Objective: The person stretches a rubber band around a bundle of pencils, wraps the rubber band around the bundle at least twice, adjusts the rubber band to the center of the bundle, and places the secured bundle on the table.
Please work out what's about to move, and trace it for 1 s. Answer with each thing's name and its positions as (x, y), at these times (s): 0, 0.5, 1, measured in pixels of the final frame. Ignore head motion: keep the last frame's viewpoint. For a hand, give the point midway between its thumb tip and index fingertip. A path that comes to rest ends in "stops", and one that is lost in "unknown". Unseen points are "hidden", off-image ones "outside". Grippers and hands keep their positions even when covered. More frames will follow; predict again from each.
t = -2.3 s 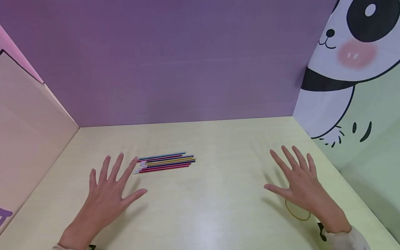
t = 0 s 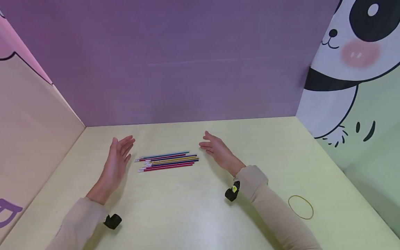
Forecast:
left hand: (122, 136) (123, 139) (134, 142)
right hand: (199, 135) (193, 134) (190, 136)

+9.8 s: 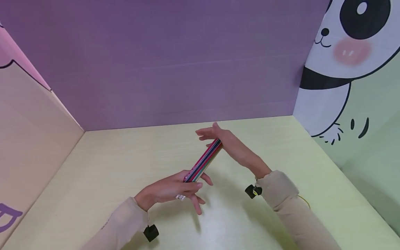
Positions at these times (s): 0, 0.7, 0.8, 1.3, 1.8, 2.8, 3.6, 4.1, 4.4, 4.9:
bundle of colored pencils: (200, 166) (214, 171) (214, 170) (211, 171) (214, 171) (200, 179) (194, 168) (194, 168) (193, 168) (200, 176)
left hand: (200, 183) (218, 186) (216, 185) (215, 185) (223, 175) (198, 176) (191, 165) (191, 165) (190, 166) (198, 176)
right hand: (199, 128) (212, 126) (212, 125) (207, 131) (200, 137) (186, 145) (195, 158) (201, 159) (197, 150) (189, 147)

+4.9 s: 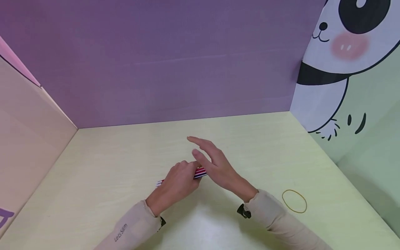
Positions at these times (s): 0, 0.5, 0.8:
right hand: (186, 144) (195, 159) (198, 166)

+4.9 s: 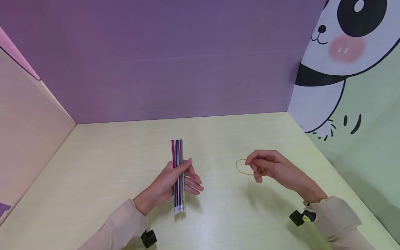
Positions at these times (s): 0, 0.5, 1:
yellow rubber band: (246, 167) (223, 158) (211, 150)
left hand: (189, 166) (194, 174) (197, 178)
right hand: (244, 163) (218, 140) (216, 142)

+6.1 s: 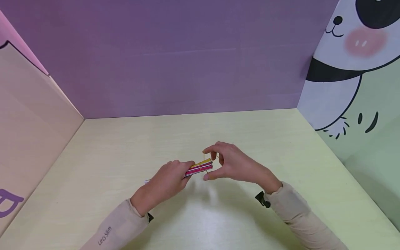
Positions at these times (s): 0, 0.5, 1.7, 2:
left hand: (185, 174) (182, 175) (178, 172) (177, 170)

